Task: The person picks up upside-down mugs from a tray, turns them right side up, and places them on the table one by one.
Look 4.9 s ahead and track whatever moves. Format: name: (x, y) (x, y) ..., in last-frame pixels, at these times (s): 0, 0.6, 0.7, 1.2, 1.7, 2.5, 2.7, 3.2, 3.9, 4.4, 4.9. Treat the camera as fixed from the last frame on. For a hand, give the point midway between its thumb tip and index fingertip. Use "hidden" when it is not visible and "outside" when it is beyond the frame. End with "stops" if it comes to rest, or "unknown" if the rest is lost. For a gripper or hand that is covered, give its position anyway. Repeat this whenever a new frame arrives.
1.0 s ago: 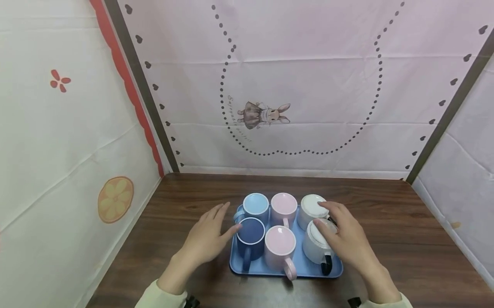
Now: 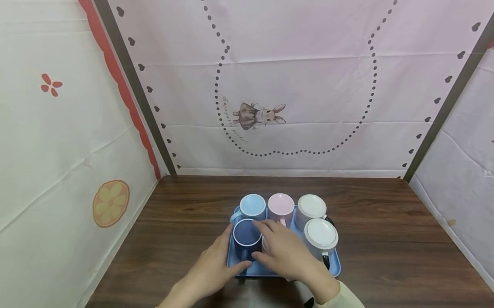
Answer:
dark blue mug: (248, 240) (248, 240) (248, 240) (247, 240) (245, 237) (243, 232) (244, 231) (252, 225) (275, 216) (285, 215) (286, 213)
left hand: (231, 240) (234, 244) (234, 244) (234, 241) (231, 237) (229, 231) (229, 230) (236, 224) (259, 211) (270, 212) (271, 216)
right hand: (243, 236) (242, 232) (242, 232) (241, 232) (237, 229) (235, 223) (236, 221) (242, 216) (264, 206) (276, 201) (279, 199)

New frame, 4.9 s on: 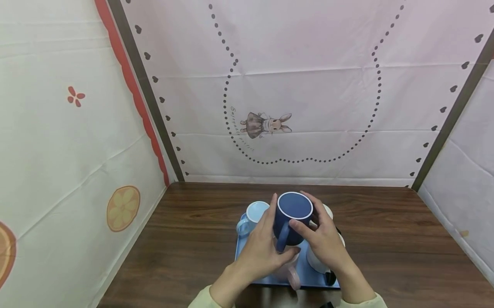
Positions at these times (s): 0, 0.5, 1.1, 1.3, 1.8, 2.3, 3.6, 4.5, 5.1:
dark blue mug: (293, 219) (292, 218) (288, 218) (286, 218) (287, 221) (284, 223) (282, 229) (277, 226) (278, 226)
left hand: (277, 222) (279, 220) (273, 222) (272, 224) (267, 221) (261, 212) (270, 215) (266, 213) (269, 217)
right hand: (285, 205) (287, 203) (291, 205) (292, 205) (294, 208) (287, 223) (270, 236) (290, 239) (288, 240)

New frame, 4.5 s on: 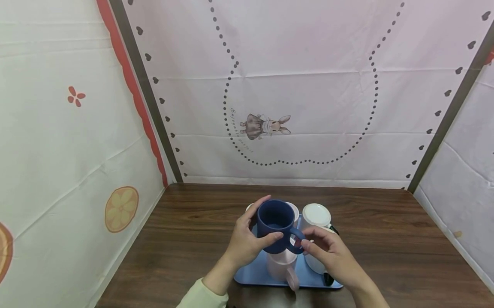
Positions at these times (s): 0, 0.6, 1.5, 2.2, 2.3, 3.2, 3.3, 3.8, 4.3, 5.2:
dark blue mug: (276, 226) (278, 227) (277, 219) (290, 195) (295, 191) (339, 179) (341, 181) (347, 187) (351, 192) (353, 193)
right hand: (290, 239) (288, 240) (287, 233) (301, 207) (307, 203) (342, 187) (343, 188) (345, 194) (348, 200) (351, 201)

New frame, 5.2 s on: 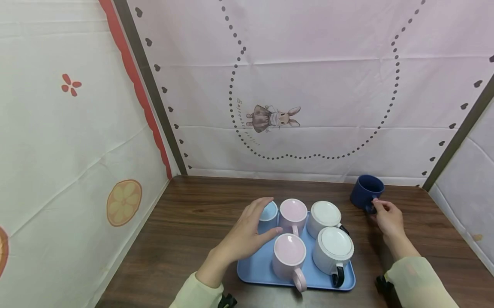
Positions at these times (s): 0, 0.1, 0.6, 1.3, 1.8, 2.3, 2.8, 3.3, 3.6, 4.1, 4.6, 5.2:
left hand: (267, 213) (266, 213) (262, 211) (259, 211) (256, 210) stops
right hand: (363, 200) (364, 200) (362, 201) (331, 208) (295, 213) (270, 218) (260, 223) (259, 225) (259, 225) (259, 226) (260, 225) (263, 218)

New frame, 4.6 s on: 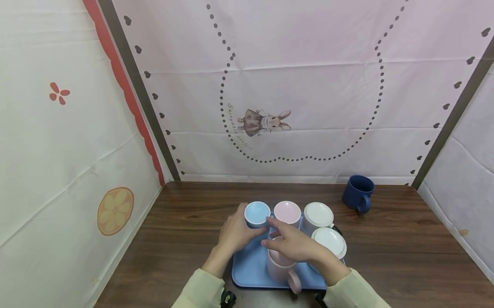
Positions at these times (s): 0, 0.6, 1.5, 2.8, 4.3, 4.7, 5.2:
light blue mug: (257, 218) (256, 218) (264, 220) (282, 224) (284, 217) (284, 217) (280, 215)
left hand: (248, 216) (248, 214) (255, 217) (271, 217) (271, 223) (270, 220) (260, 214)
right hand: (253, 228) (256, 220) (258, 216) (268, 214) (279, 204) (280, 205) (283, 210)

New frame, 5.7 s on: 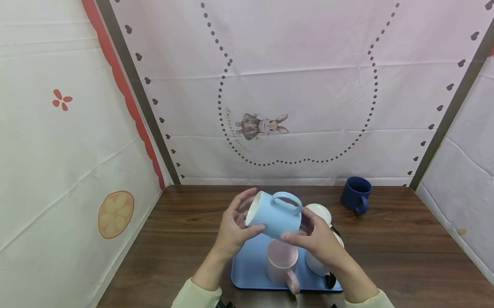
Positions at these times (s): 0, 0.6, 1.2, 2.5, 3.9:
left hand: (252, 206) (253, 205) (260, 209) (269, 218) (270, 217)
right hand: (274, 218) (270, 219) (273, 221) (288, 222) (291, 220)

